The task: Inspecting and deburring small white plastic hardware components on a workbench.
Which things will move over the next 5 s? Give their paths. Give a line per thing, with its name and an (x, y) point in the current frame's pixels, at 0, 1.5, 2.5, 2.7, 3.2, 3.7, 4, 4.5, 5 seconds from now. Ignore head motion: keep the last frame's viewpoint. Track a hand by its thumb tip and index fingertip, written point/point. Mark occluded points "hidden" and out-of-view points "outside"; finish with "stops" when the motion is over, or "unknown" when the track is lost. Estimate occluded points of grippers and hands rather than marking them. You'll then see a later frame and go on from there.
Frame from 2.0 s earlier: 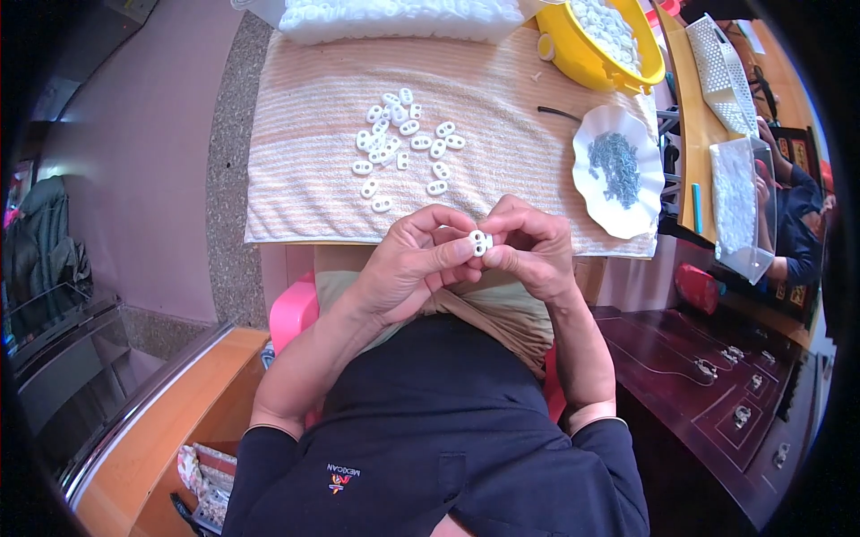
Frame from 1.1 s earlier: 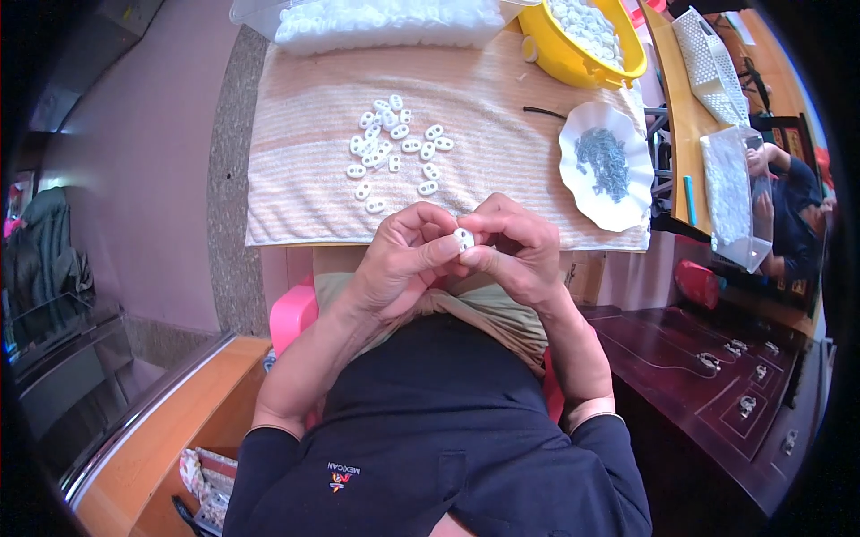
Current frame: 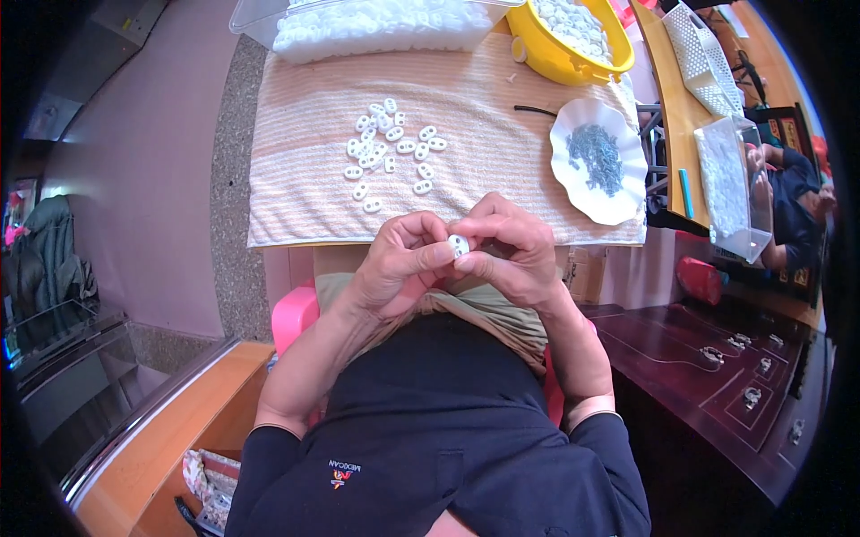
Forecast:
small white plastic insert: (390, 164) (390, 164) hidden hidden (455, 223) (460, 228) stops
left hand: (448, 246)/(443, 244) (456, 226)/(458, 221) (423, 199)/(447, 199) (426, 207)/(448, 208) (443, 217)/(455, 213) (450, 223)/(460, 218) stops
right hand: (457, 266)/(454, 229) (462, 146)/(458, 128) (450, 193)/(443, 180) (457, 228)/(449, 211) (579, 180)/(579, 167) (583, 168)/(580, 160) (582, 168)/(582, 165) (585, 170)/(585, 166) (585, 170)/(588, 169)

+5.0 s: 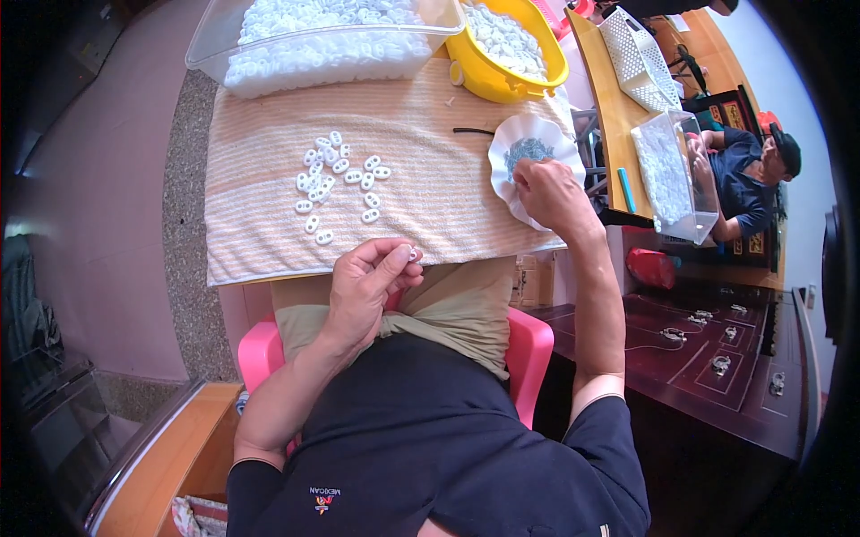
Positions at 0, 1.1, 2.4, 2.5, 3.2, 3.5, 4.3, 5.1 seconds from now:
left hand: (400, 250)/(410, 244) (412, 258)/(418, 246) (424, 267)/(430, 270) (424, 267)/(429, 269) (423, 266)/(420, 266) (420, 265)/(419, 264) stops
right hand: (524, 182)/(527, 180) (533, 197)/(530, 191) (438, 276)/(436, 265) (437, 273)/(436, 263) (431, 262)/(431, 265) (431, 262)/(429, 262) (431, 261)/(424, 259) (429, 259)/(422, 255)

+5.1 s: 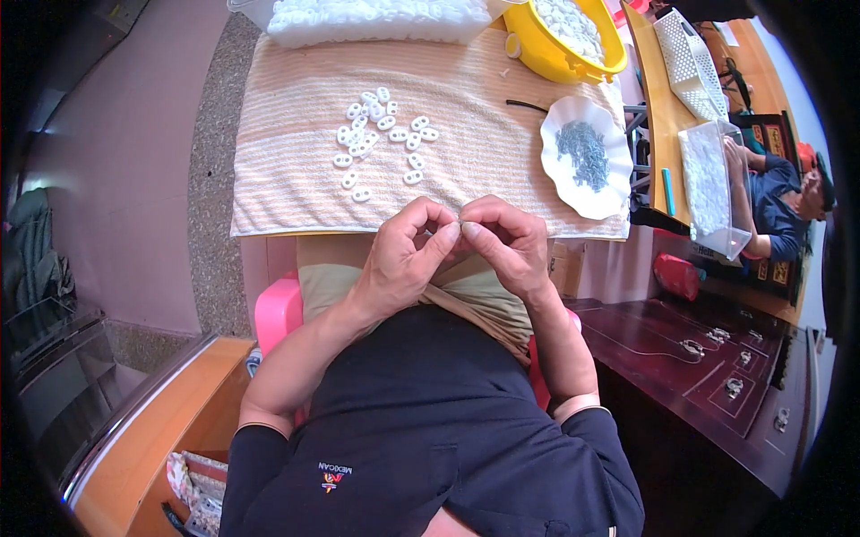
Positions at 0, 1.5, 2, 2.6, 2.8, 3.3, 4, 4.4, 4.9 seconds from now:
right hand: (470, 229)/(463, 225) (487, 215)/(487, 208) (493, 147)/(497, 145) (553, 178)/(549, 164) (544, 188)/(538, 176) (543, 194)/(531, 181) (509, 173)/(506, 160) (465, 232)/(461, 215) (465, 228)/(461, 218)

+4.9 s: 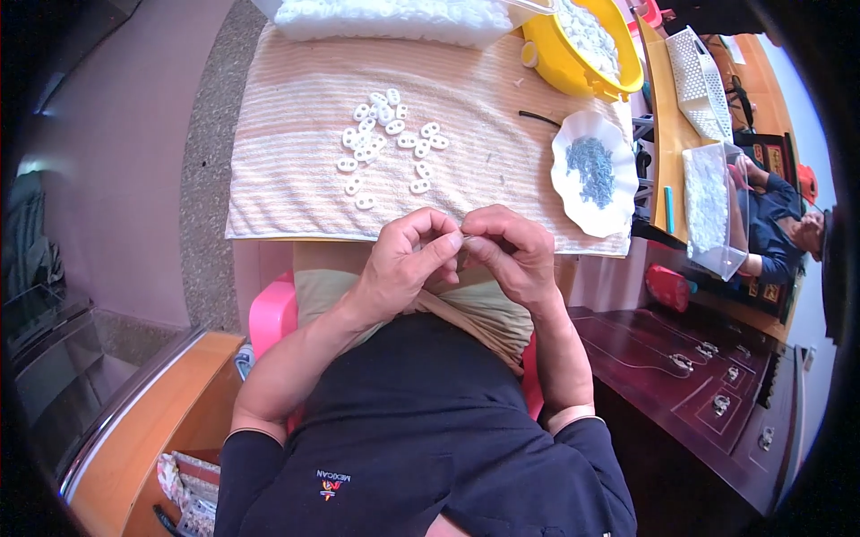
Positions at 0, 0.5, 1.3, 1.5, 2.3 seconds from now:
left hand: (459, 236)/(462, 242) (457, 235)/(466, 239) (451, 233)/(458, 219) stops

